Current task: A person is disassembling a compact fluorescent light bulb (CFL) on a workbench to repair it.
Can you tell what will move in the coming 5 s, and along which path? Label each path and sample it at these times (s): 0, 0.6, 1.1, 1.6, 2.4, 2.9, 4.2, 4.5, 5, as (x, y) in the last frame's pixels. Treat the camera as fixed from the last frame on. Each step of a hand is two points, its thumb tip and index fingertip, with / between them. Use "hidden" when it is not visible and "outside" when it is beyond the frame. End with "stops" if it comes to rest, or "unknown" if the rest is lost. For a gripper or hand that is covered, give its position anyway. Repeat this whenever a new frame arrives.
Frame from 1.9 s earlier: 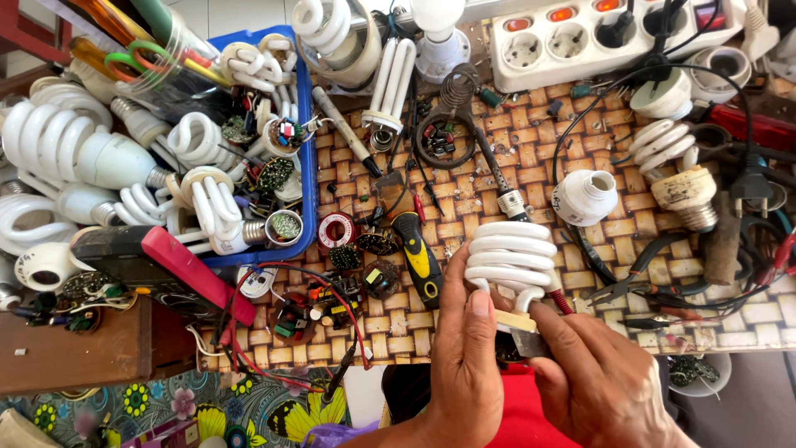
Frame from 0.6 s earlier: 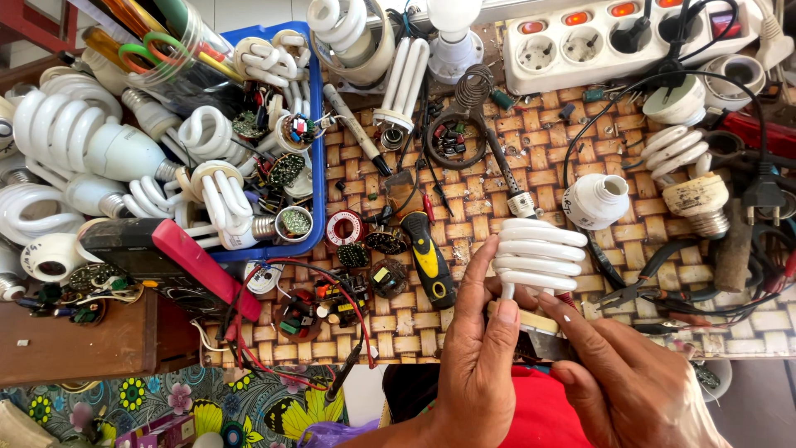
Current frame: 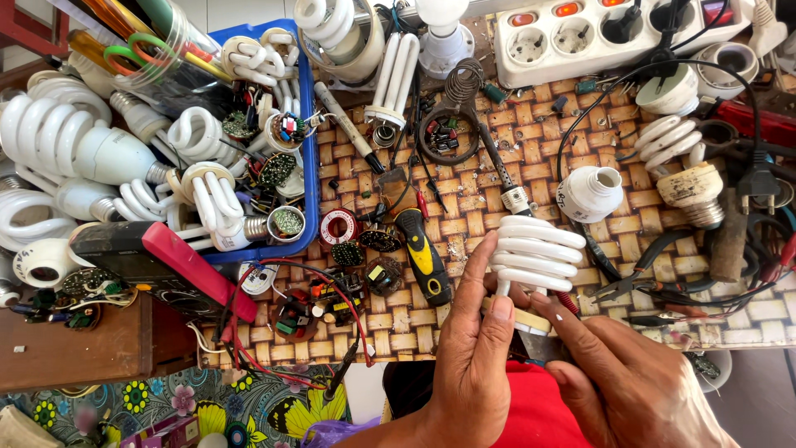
spiral CFL bulb with exposed circuit board: (534, 274) (531, 275) (517, 274) (527, 272) (553, 271) (564, 256) (530, 298) (512, 287) (482, 291)
lime green utility knife: (547, 350) (537, 352) (528, 344) (612, 297) (751, 228) stops
left hand: (501, 300)/(493, 233) (489, 306)/(483, 241) (481, 306)/(472, 245) (488, 284)/(485, 228) (519, 220)/(563, 205) (523, 228)/(559, 197) (602, 358)/(532, 258) (567, 319)/(508, 245) (529, 288)/(486, 246)
right hand: (556, 367)/(537, 299) (546, 368)/(522, 302) (536, 359)/(523, 300) (612, 321)/(619, 249) (577, 294)/(570, 202) (551, 304)/(571, 215) (614, 321)/(595, 276) (585, 299)/(566, 277) (604, 258)/(584, 241)

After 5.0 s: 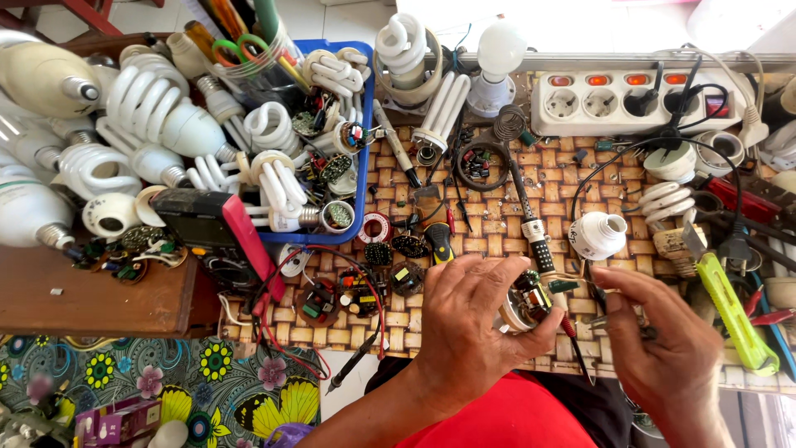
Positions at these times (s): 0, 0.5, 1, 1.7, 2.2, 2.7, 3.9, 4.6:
spiral CFL bulb with exposed circuit board: (520, 302) (514, 266) (573, 288) (553, 287) (538, 290) (533, 299) (524, 288) (518, 290)
black-handled needle-nose pliers: (641, 326) (633, 314) (656, 327) (688, 326) (623, 308) (611, 302) (624, 323) (606, 340)
left hand: (558, 305)/(529, 266) (546, 275)/(524, 233) (607, 308)/(591, 258) (591, 294)/(568, 251) (575, 300)/(548, 255) (564, 312)/(547, 266) (565, 298)/(546, 265) (538, 286)/(533, 280)
right hand: (615, 292)/(600, 276) (633, 290)/(632, 281) (663, 343)/(650, 288) (699, 349)/(689, 337) (629, 324)/(658, 310) (632, 317)/(654, 293) (618, 338)/(660, 342) (611, 339)/(669, 388)

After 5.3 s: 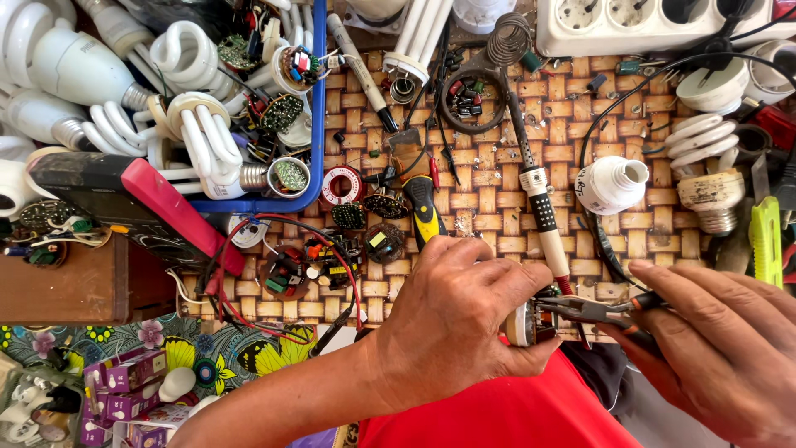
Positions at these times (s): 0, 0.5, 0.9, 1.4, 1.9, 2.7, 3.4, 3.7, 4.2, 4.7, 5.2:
spiral CFL bulb with exposed circuit board: (520, 316) (522, 319) (524, 316) (516, 290) (505, 274) (534, 268) (584, 253) (576, 251) (534, 250) (529, 251) (527, 246)
black-handled needle-nose pliers: (604, 312) (609, 321) (607, 318) (613, 312) (672, 249) (641, 240) stops
white plastic bulb housing with handwriting: (611, 184) (611, 184) (611, 184) (611, 184) (611, 184) (690, 194) (660, 216) (644, 222) (642, 220) (639, 222) (637, 225)
left hand: (556, 337)/(545, 283) (557, 340)/(548, 284) (558, 339)/(545, 282) (552, 312)/(545, 258) (550, 297)/(527, 233) (579, 302)/(542, 229) (606, 285)/(570, 207) (580, 216)/(565, 216) (561, 222)/(558, 199) (562, 226)/(555, 212) (555, 231)/(551, 228)
right hand: (606, 330)/(640, 311) (606, 335)/(639, 336) (605, 338)/(630, 331) (610, 337)/(614, 325) (652, 270)/(690, 251) (743, 212)/(716, 137) (729, 220)/(645, 165) (693, 234)/(628, 170) (680, 236)/(628, 172) (675, 239)/(628, 176) (665, 243)/(623, 177)

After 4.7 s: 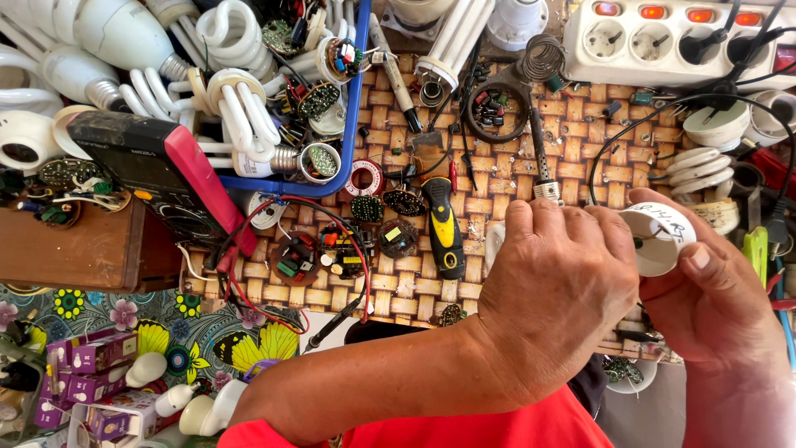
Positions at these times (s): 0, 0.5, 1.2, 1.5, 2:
spiral CFL bulb with exposed circuit board: (560, 251) (555, 248) (579, 269) stops
white plastic bulb housing with handwriting: (655, 238) (653, 239) (677, 276) (673, 280) (707, 267)
left hand: (596, 230)/(589, 217) (584, 235)/(581, 233) (608, 309)/(583, 247) (610, 308)/(586, 249) (611, 305)/(588, 241)
right hand: (694, 253)/(647, 194) (686, 256)/(644, 194) (687, 282)/(667, 248) (672, 272)/(666, 268) (685, 275)/(686, 271)

